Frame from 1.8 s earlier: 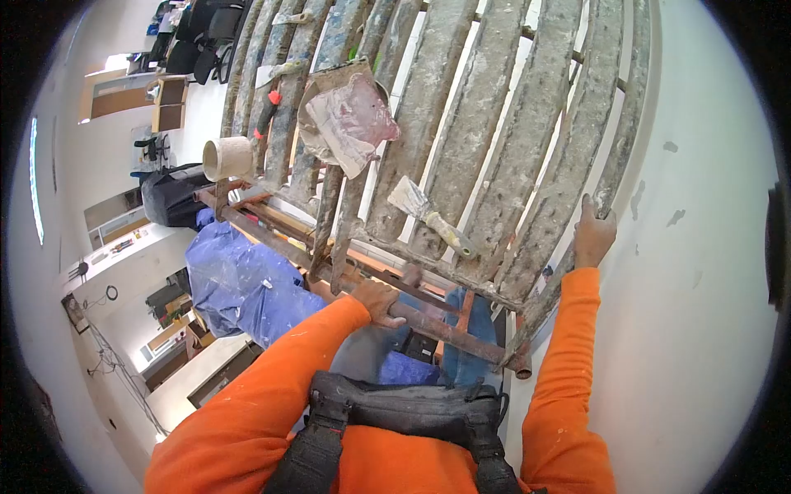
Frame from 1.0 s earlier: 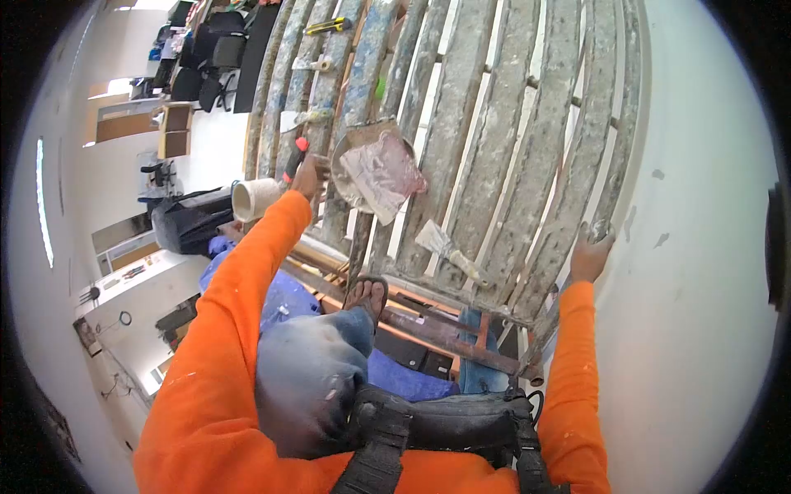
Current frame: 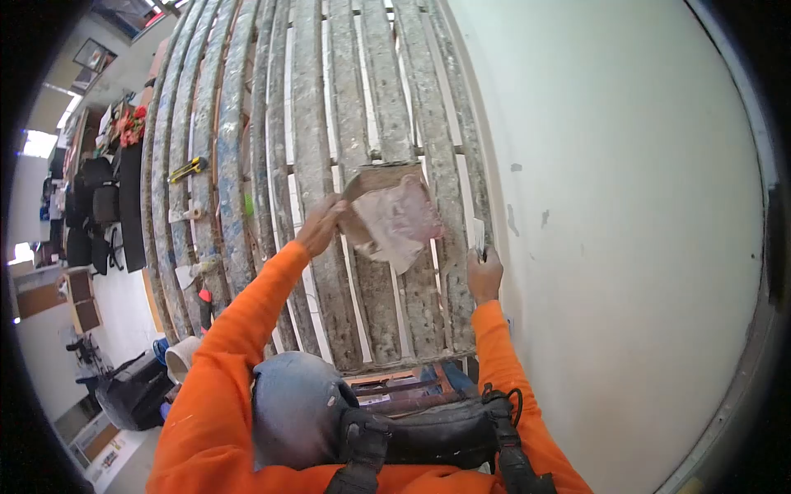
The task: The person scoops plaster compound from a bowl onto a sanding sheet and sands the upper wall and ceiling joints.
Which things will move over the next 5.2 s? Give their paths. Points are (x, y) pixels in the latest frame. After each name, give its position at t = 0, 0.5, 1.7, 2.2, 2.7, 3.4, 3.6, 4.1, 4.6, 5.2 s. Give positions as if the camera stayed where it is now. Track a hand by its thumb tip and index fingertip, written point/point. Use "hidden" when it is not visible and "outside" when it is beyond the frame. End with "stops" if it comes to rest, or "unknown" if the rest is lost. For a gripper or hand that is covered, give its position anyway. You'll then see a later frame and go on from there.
round white bowl of plaster: (374, 222) (407, 205) stops
plaster-stained reddish sanding sheet: (399, 222) (426, 214) (436, 207) (535, 283) (510, 317) (452, 278) (403, 270) (411, 260) (466, 288) (490, 369)
putty knife with pale handle: (480, 240) (454, 135) (392, 100) stops
rectangular metal scraper plate: (388, 178) (411, 176) (411, 176) (411, 176) (411, 176) (408, 173) (396, 180) (385, 173) (341, 150) (339, 165)
left hand: (339, 206)/(344, 206) (330, 177)/(311, 149) (334, 179)/(313, 147) (335, 178)/(313, 148) (396, 250)/(401, 258) (395, 165)/(401, 151) (368, 176)/(382, 158) (364, 170)/(385, 153) (348, 124)/(349, 114) (381, 174)/(390, 169)
right hand: (477, 251)/(481, 253) (457, 146)/(463, 132) (454, 189)/(463, 184) (545, 328)/(552, 324) (493, 358)/(502, 358) (461, 298)/(462, 279) (432, 268)/(415, 253) (437, 275)/(426, 260) (485, 305)/(484, 293) (500, 377)/(509, 358)

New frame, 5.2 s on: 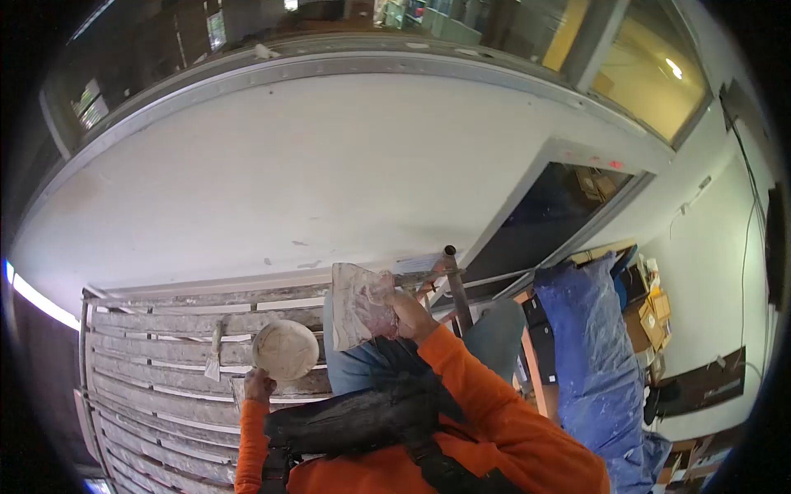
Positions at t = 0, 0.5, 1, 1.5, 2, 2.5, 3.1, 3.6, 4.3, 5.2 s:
round white bowl of plaster: (285, 351) (269, 337) (320, 316) (342, 300) (372, 308) (425, 284) (385, 269) (392, 264) (454, 261) (444, 267)
plaster-stained reddish sanding sheet: (365, 305) (365, 298) (335, 276) (361, 307) (379, 306) (462, 300) (603, 182) (565, 193) (443, 237) (432, 247)
left hand: (263, 369)/(262, 362) (229, 341)/(244, 318) (284, 316)/(292, 298) (308, 292)/(321, 278) (333, 286)/(348, 273) (408, 267)/(412, 256) (342, 256)/(356, 253) (354, 250)/(364, 248) (420, 242)/(427, 248) (403, 246)/(416, 253)
right hand: (375, 295)/(365, 288) (377, 289)/(369, 276) (343, 283)/(333, 270) (354, 310)/(349, 297) (373, 313)/(357, 297) (460, 299)/(450, 289) (600, 183)/(607, 177) (582, 202)/(578, 197) (492, 232)/(485, 232) (619, 143)/(617, 146)

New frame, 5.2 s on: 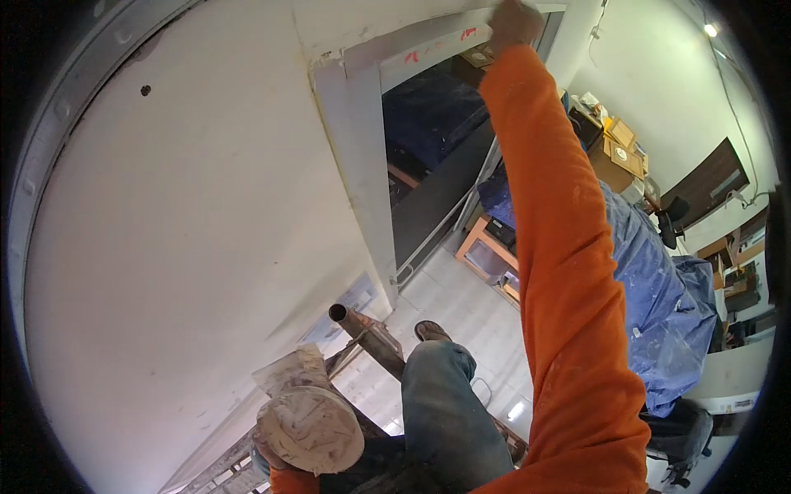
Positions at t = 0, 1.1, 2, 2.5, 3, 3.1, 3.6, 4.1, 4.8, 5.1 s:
round white bowl of plaster: (310, 430) (310, 428) (307, 430) (322, 430) (337, 430) (307, 431) (261, 469) stops
plaster-stained reddish sanding sheet: (293, 374) (292, 371) (287, 374) (294, 364) (358, 303) (398, 263) (522, 56) (434, 5) outside (485, 1)
left hand: (252, 421)/(280, 396) (253, 427)/(278, 398) (247, 432)/(274, 400) (255, 425)/(273, 402) (262, 428)/(288, 399) (247, 440)/(269, 412) (223, 479)/(230, 451) (222, 468)/(231, 441) (222, 482)/(227, 452) (218, 476)/(228, 449)
right hand: outside outside (439, 35)/(449, 35) (335, 415)/(315, 396) (356, 347)/(347, 327) (388, 310)/(383, 287) (511, 87)/(540, 44) (445, 17)/outside (496, 14)/outside (492, 20)/outside

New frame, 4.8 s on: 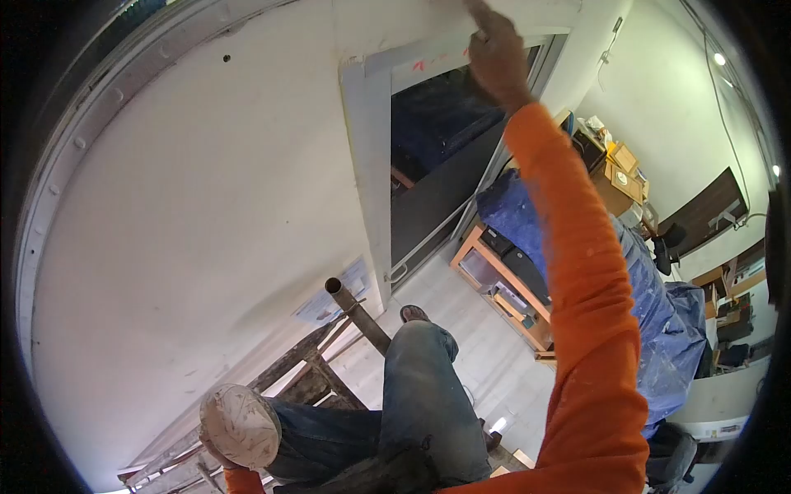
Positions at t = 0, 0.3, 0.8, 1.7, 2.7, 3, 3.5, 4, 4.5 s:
plaster-stained reddish sanding sheet: (477, 15) (478, 24) (434, 37) outside (473, 36) (489, 35) (462, 46) (501, 34) (515, 32)
right hand: (486, 35)/(473, 0) (482, 40)/(477, 9) (438, 31)/(411, 2) outside (462, 33)/(461, 28) (488, 40)/(487, 22) (461, 29)/(460, 11) (500, 25)/(505, 20) (522, 28)/(515, 26)

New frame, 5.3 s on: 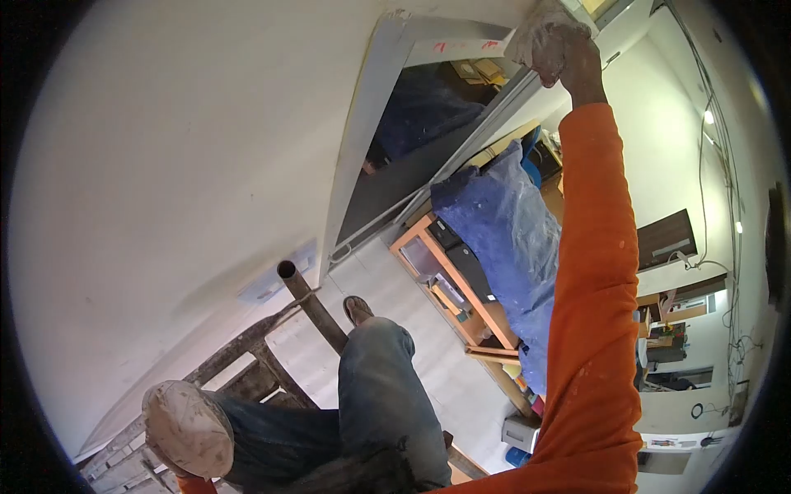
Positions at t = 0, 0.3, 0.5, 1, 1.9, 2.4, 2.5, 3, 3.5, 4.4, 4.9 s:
plaster-stained reddish sanding sheet: (543, 38) (507, 38) (531, 55) (532, 32) outside (548, 53) (538, 36) (508, 51) (452, 9) (524, 35) (480, 3)
right hand: (556, 28)/(553, 26) (514, 7)/(498, 4) (531, 62)/(535, 47) (531, 43)/(542, 34) (485, 20)/outside (551, 54)/(547, 36) (550, 36)/(547, 29) (515, 13)/(515, 9) (474, 36)/(482, 1) (501, 66)/(513, 22) (471, 19)/outside

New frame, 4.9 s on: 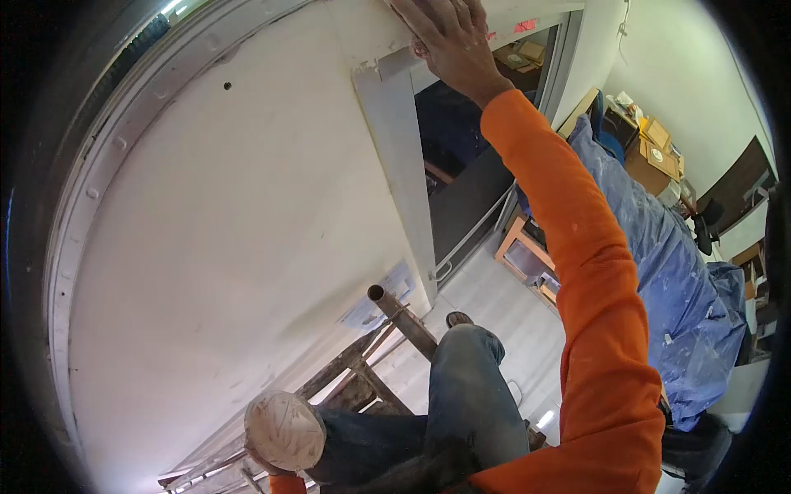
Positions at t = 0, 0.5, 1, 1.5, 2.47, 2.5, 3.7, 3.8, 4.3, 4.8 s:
plaster-stained reddish sanding sheet: (414, 25) (423, 1) (488, 28) (473, 27) outside outside (467, 32) (450, 51) (505, 32) (456, 36)
right hand: (422, 38)/outside (419, 28)/outside (510, 59)/(492, 29) (471, 12)/(471, 7) outside outside (455, 7)/outside (438, 16)/outside (527, 62)/(512, 24) (450, 21)/outside

